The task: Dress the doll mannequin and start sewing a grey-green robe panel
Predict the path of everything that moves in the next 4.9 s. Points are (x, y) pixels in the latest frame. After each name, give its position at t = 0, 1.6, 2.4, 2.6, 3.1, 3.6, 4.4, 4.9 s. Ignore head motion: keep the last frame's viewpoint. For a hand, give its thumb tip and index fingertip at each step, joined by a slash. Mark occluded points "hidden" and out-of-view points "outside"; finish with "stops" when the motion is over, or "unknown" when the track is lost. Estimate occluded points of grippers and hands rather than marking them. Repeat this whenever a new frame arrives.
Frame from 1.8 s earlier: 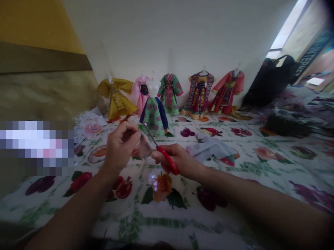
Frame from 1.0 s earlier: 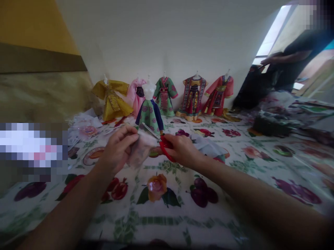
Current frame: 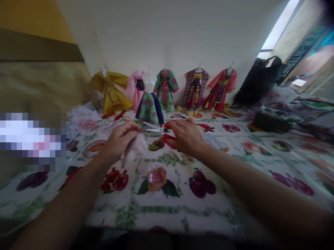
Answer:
red-handled scissors: (165, 133) (165, 141) stops
right hand: (162, 137)/(169, 129) (163, 141)/(166, 134) stops

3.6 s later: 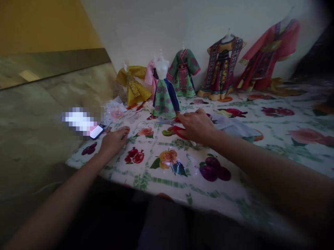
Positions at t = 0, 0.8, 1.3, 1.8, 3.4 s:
left hand: (126, 135)/(129, 133) (126, 138)/(127, 134) (122, 135)/(122, 133) (124, 137)/(126, 132) unknown

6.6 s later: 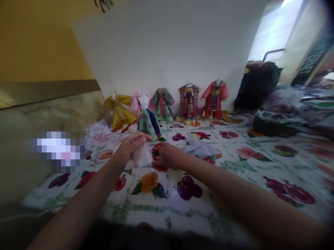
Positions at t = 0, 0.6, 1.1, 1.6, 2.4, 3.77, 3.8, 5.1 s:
red-handled scissors: (156, 154) (152, 160) stops
orange patterned fabric band with white backing: (141, 155) (145, 147) (147, 150) (148, 154) (148, 154) (149, 153) (149, 153) (148, 157)
left hand: (146, 139)/(150, 141) (147, 136)/(147, 133) (147, 140)/(148, 136) (150, 142)/(149, 138) (149, 142)/(148, 139) (147, 142)/(147, 143) (147, 143)/(147, 144) (151, 146)/(151, 148)
right hand: (154, 161)/(156, 155) (151, 141)/(151, 146) (150, 143)/(158, 148) (152, 143)/(155, 147) (152, 142)/(155, 145) (154, 140)/(157, 143) (155, 139)/(157, 141) (154, 146)/(154, 147)

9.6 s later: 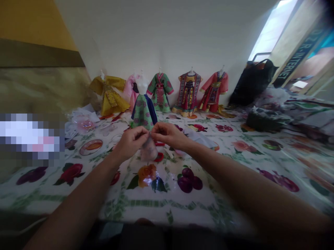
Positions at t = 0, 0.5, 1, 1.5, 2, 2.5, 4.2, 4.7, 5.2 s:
orange patterned fabric band with white backing: (149, 149) (148, 150) (148, 150) (150, 151) (148, 151) (148, 151) (142, 139) stops
left hand: (149, 135)/(149, 139) (150, 135)/(149, 139) (149, 136)/(149, 140) (149, 137)/(150, 141) (150, 138)/(149, 141) (148, 139)/(149, 141) (140, 127)/(139, 130) unknown
right hand: (152, 136)/(155, 136) (151, 137)/(154, 138) (152, 139)/(153, 139) (153, 139)/(154, 139) (151, 138)/(154, 139) (151, 139)/(154, 140) (183, 106)/(185, 109) (279, 90)/(281, 91) (265, 91)/(261, 98)

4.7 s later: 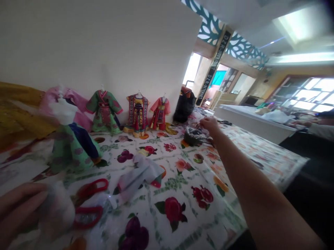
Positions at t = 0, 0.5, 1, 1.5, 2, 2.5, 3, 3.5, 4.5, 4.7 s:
orange patterned fabric band with white backing: (55, 206) (59, 203) (56, 211) (75, 213) (63, 231) hidden (1, 220) (34, 163) (57, 133) (59, 129)
right hand: (198, 118)/(199, 118) (190, 119)/(190, 124) (78, 186)/(73, 190) (70, 197)/(76, 188) (84, 206)/(100, 183) outside (63, 194)/(74, 185) (61, 158)/(75, 133) (74, 127)/(83, 129) (75, 123)/(83, 123)

